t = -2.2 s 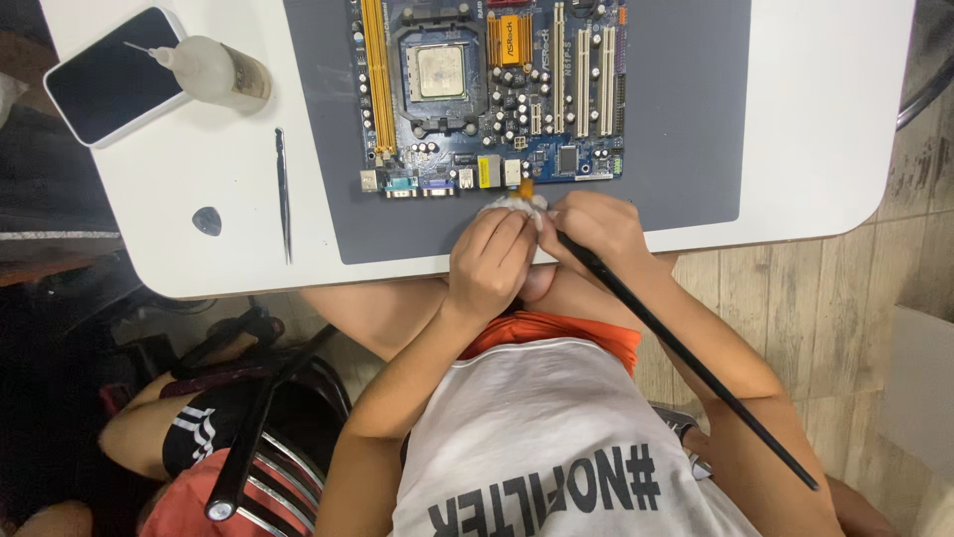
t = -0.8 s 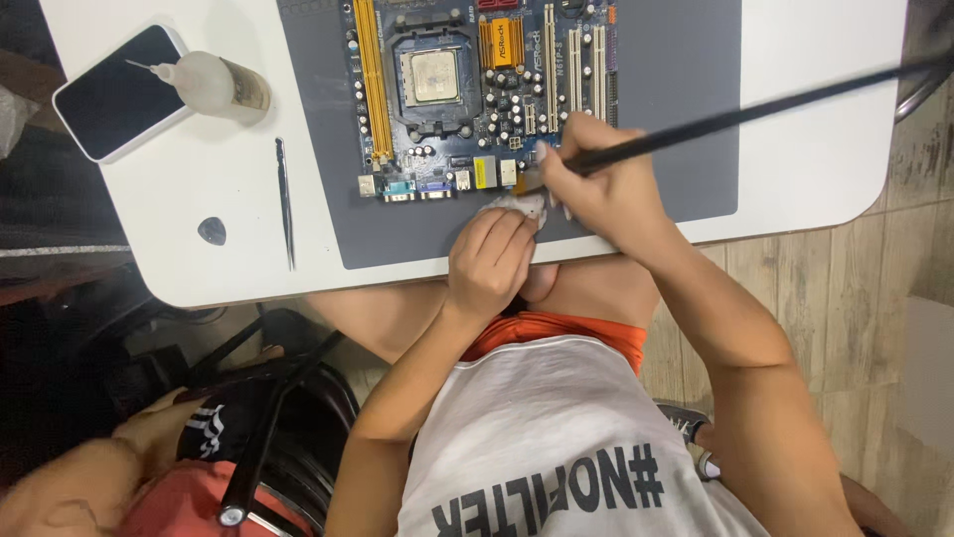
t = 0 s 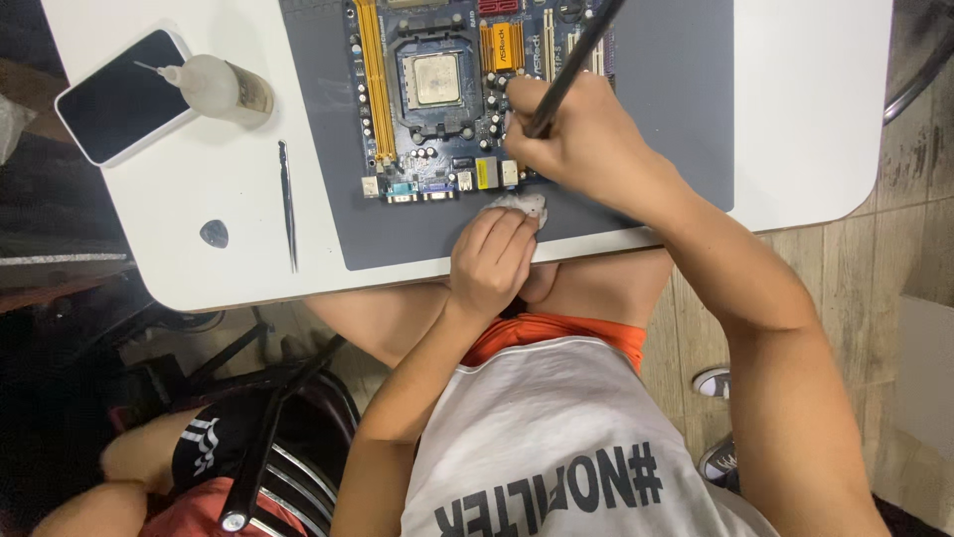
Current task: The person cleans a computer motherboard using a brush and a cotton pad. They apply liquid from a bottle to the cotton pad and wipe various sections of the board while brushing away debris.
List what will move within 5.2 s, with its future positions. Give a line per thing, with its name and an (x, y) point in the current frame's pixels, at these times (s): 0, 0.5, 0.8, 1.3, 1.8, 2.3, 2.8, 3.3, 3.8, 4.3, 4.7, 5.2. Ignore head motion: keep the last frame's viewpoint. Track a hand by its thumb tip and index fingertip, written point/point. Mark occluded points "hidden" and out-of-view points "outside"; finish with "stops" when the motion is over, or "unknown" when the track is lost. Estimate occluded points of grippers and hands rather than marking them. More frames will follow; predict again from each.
long black brush with orange bristles: (574, 63) (527, 60) (566, 57) (583, 59) (687, 80) (704, 89) (737, 130) (761, 173) (776, 171) (773, 152) (786, 162) (821, 143)
crumpled white cotton pad: (522, 204) (525, 204) (526, 204) (527, 205) (528, 202) (538, 200) (536, 196) (539, 195) (560, 192) (559, 192) (568, 189) (585, 186)
left hand: (529, 229)/(533, 220) (532, 228)/(535, 219) (532, 227)/(536, 220) (533, 227)/(537, 220) (538, 221)/(539, 219) (549, 211)/(554, 207) (546, 215)/(552, 210) (547, 216)/(555, 208) (573, 214)/(579, 204) (581, 209)/(584, 205) (586, 209)/(588, 201) (602, 208)/(605, 201)
right hand: (521, 124)/(555, 128) (518, 136)/(544, 143) (543, 100)/(572, 116) (541, 121)/(569, 131) (555, 139)/(590, 156) (550, 158)/(580, 181) (569, 125)/(593, 155) (587, 133)/(610, 151) (601, 140)/(624, 160) (594, 164)/(621, 184) (614, 146)/(641, 173) (687, 108)/(702, 146)

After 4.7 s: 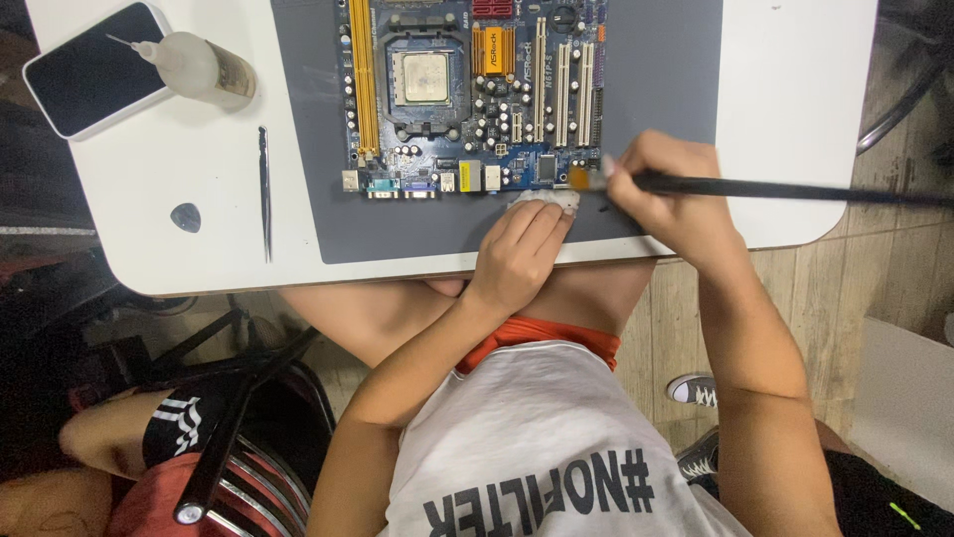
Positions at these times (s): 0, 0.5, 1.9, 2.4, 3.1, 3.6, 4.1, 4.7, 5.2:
long black brush with orange bristles: (760, 189) (795, 174) (755, 208) (758, 184) (775, 221) (755, 245) (759, 186) (774, 117) (696, 126)
crumpled white cotton pad: (550, 198) (568, 197) (564, 198) (557, 200) (565, 203) (562, 199) (570, 196) (604, 190) (516, 227)
left hand: (567, 220)/(570, 212) (582, 220)/(586, 213) (581, 213)/(585, 213) (581, 217)/(578, 226) (585, 221)/(583, 218) (591, 222)/(594, 213) (591, 210)/(592, 206) (618, 205)/(624, 206) (511, 241)/(518, 238)
right hand: (598, 160)/(623, 188) (671, 128)/(683, 166) (578, 175)/(603, 191) (596, 182)/(619, 202) (649, 179)/(675, 199) (590, 192)/(611, 205) (602, 154)/(622, 157) (644, 119)/(676, 128) (624, 24)/(619, 14)

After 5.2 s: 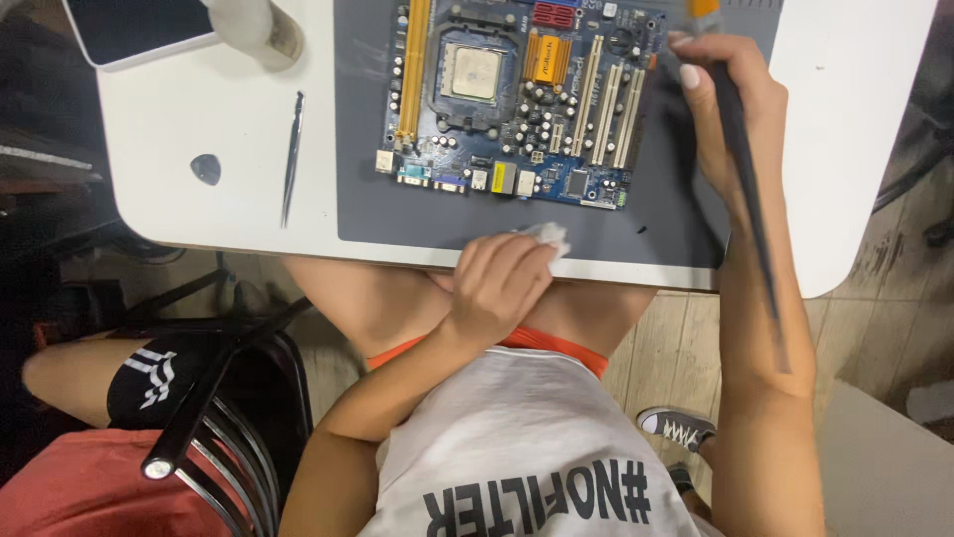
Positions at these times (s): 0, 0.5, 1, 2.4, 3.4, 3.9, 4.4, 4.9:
long black brush with orange bristles: (744, 172) (672, 101) (651, 51) (712, 265) (656, 309) (654, 283) (656, 247) (653, 230)
crumpled white cotton pad: (549, 239) (401, 198) (428, 189) hidden (500, 239) stops
blue computer motherboard: (519, 92) (515, 99) (517, 101) hidden (566, 119) stops
left hand: (541, 252)/(549, 249) (383, 198)/(364, 177) (407, 196)/(381, 189) unknown
right hand: (693, 63)/(688, 52) (642, 4)/(684, 1) (639, 18)/outside (736, 187)/(740, 196) (528, 220)/(531, 212) (526, 229)/(521, 227) (527, 214)/(537, 211) (523, 214)/(534, 218)

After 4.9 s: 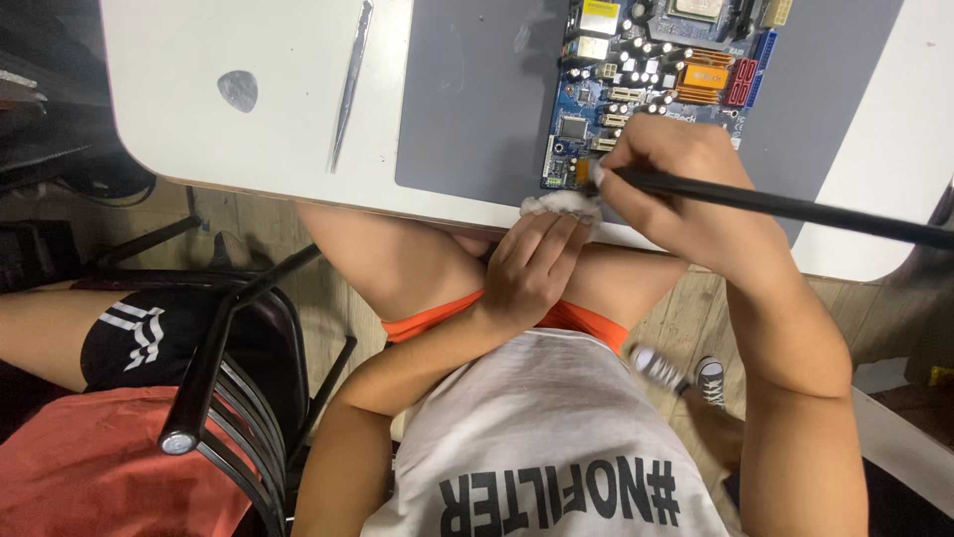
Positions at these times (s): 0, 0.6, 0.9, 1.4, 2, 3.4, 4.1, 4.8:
long black brush with orange bristles: (768, 204) (749, 269) (757, 249) (761, 231) (762, 223) (733, 152) (665, 239) (736, 151)
crumpled white cotton pad: (562, 206) (547, 206) stops
left hand: (579, 242)/(584, 229) (560, 246)/(569, 230) (568, 242)/(571, 227) (569, 240)/(572, 227) (564, 234)/(571, 215) stops
right hand: (603, 177)/(615, 182) (604, 208)/(612, 206) (602, 212)/(612, 215) (607, 202)/(617, 206) (626, 197)/(635, 204) (597, 185)/(612, 193) (591, 179)/(599, 178) (592, 179)/(609, 187)

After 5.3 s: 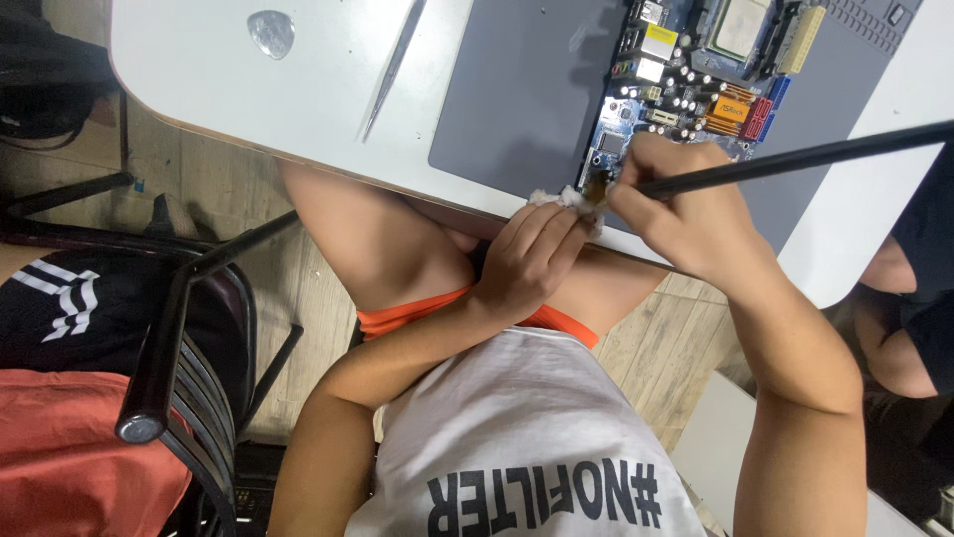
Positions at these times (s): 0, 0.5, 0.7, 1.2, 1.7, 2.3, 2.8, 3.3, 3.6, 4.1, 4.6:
long black brush with orange bristles: (775, 163) (716, 283) (699, 323) (743, 313) (770, 318) (757, 283) (771, 292) (756, 353) (675, 362) (682, 365) (767, 335)
crumpled white cotton pad: (569, 201) (566, 203) (557, 201) (560, 210) (565, 210) (576, 210) (581, 214) (583, 216) (587, 223) (599, 219) (613, 217)
left hand: (582, 233)/(584, 224) (581, 242)/(584, 231) (583, 236)/(583, 226) (581, 241)/(583, 232) (582, 241)/(584, 230) (600, 238)/(590, 229) (611, 248)/(591, 236) (606, 257)/(592, 235) (605, 253)/(599, 246) (608, 243)/(608, 240) (622, 242)/(625, 235)
right hand: (626, 178)/(634, 188) (633, 212)/(650, 231) (630, 220)/(631, 251) (638, 219)/(631, 247) (652, 202)/(646, 239) (639, 202)/(642, 234) (639, 186)/(649, 223) (663, 240)/(663, 264) (629, 256)/(632, 259) (637, 255)/(641, 261) (648, 240)/(665, 228)

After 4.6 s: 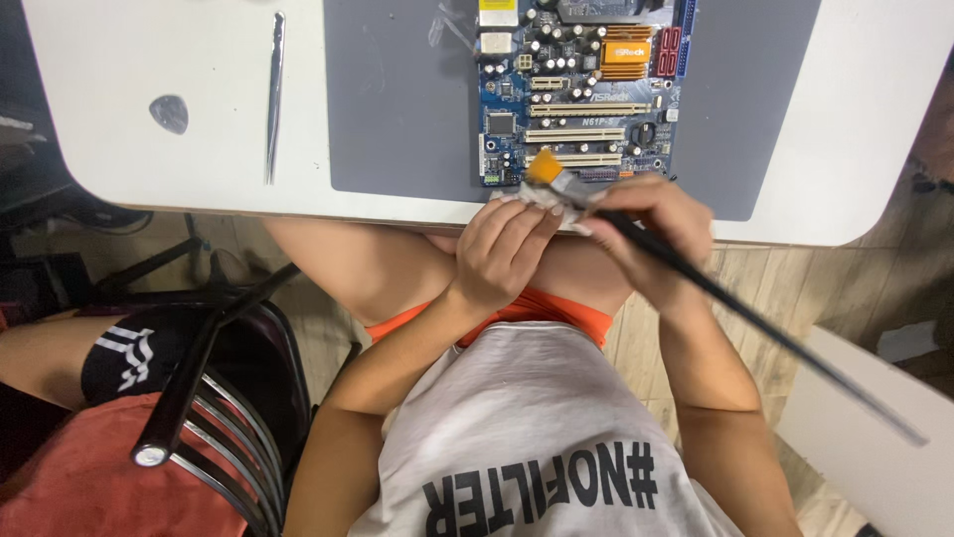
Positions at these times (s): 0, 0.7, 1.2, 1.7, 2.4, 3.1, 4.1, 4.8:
long black brush with orange bristles: (723, 295) (758, 193) (747, 219) (761, 248) (781, 228) (781, 192) (715, 180) (733, 209)
crumpled white cotton pad: (540, 198) (554, 192) (561, 201) (552, 192) (554, 191) (556, 190) (529, 183) (527, 175)
left hand: (553, 223)/(559, 213) (559, 211)/(563, 206) (557, 209)/(562, 207) (556, 208)/(560, 207) (555, 207)/(561, 207) (560, 213)/(565, 204) (550, 206)/(551, 207) (538, 195)/(537, 201)
right hand: (579, 215)/(593, 199) (621, 155)/(633, 170) (616, 175)/(630, 175) (626, 155)/(632, 189) (641, 150)/(646, 185) (640, 149)/(646, 173) (545, 145)/(569, 154) (578, 146)/(596, 170)

